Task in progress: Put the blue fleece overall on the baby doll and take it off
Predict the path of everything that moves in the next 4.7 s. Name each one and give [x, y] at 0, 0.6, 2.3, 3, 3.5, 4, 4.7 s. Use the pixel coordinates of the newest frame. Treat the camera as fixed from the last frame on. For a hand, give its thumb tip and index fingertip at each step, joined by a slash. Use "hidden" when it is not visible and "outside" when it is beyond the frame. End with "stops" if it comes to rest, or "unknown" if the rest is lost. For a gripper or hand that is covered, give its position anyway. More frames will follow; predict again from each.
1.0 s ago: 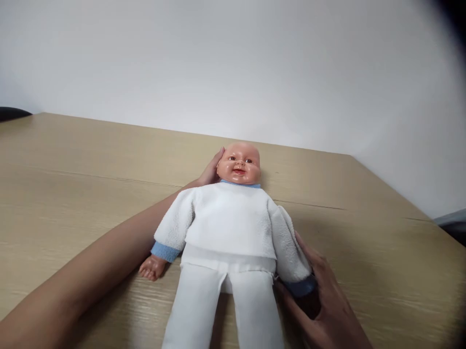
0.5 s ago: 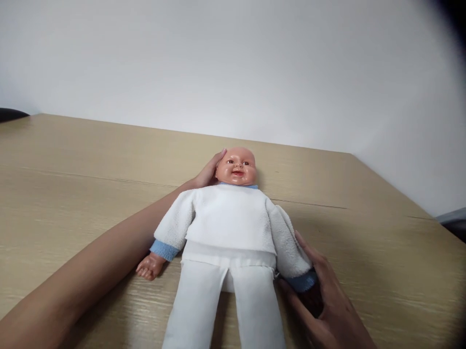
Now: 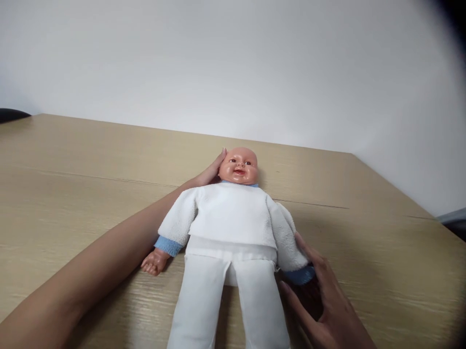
baby doll in white outfit: [232, 233] [233, 234] [235, 258] stops
left hand: [226, 147]/[249, 166] [227, 149]/[241, 166] outside unknown

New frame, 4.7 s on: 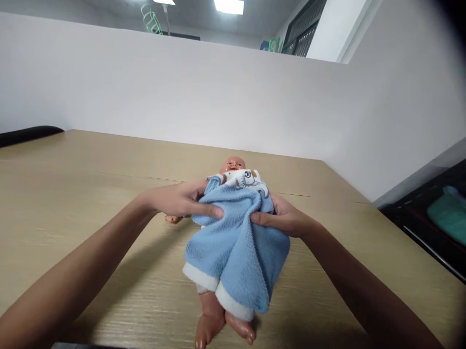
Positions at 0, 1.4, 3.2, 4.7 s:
blue fleece overall: [237, 238] [235, 287] [229, 263] [240, 259]
left hand: [225, 216]/[218, 209] [222, 296]/[220, 280] [201, 255]/[206, 245] [248, 239]/[245, 228]
right hand: [251, 221]/[237, 197] [233, 271]/[228, 259] unknown

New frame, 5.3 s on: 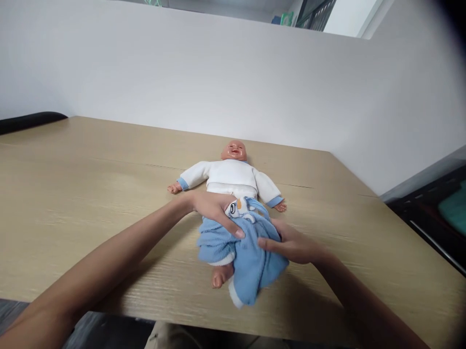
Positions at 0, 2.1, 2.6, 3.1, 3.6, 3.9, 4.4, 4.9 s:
blue fleece overall: [244, 246] [243, 234] [241, 245] [242, 260] [244, 258] [244, 242] [233, 241] [233, 227]
left hand: [244, 240]/[255, 236] [249, 228]/[260, 226] [247, 240]/[250, 240] [235, 264]/[251, 235] [245, 256]/[252, 232] [245, 247]/[254, 229] [216, 243]/[218, 222] [213, 208]/[213, 207]
right hand: [256, 242]/[250, 235] [261, 267]/[258, 259] [244, 263]/[252, 233] [260, 282]/[263, 272] [263, 265]/[257, 252] [269, 249]/[274, 230] [267, 232]/[265, 231] [255, 215]/[253, 202]

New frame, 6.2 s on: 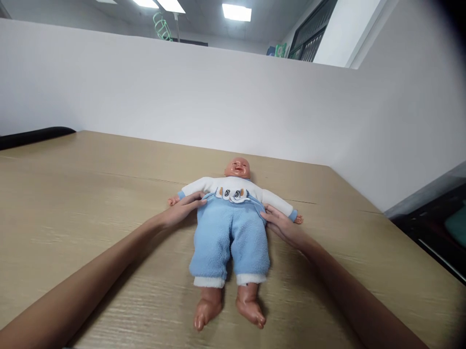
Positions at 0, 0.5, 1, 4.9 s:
left hand: [209, 202]/[207, 207] [208, 207]/[210, 208] [210, 198]/[208, 203] [204, 188]/[203, 189]
right hand: [260, 213]/[255, 210] [265, 213]/[256, 203] [263, 215]/[260, 212] [248, 164]/[249, 175]

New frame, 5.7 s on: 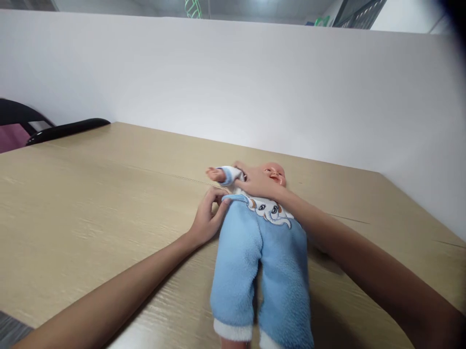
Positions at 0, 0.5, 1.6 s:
left hand: [228, 199]/[229, 200] [221, 193]/[221, 192] [240, 176]/[240, 180]
right hand: [235, 181]/[231, 177] [239, 186]/[237, 182] [254, 194]/[257, 191]

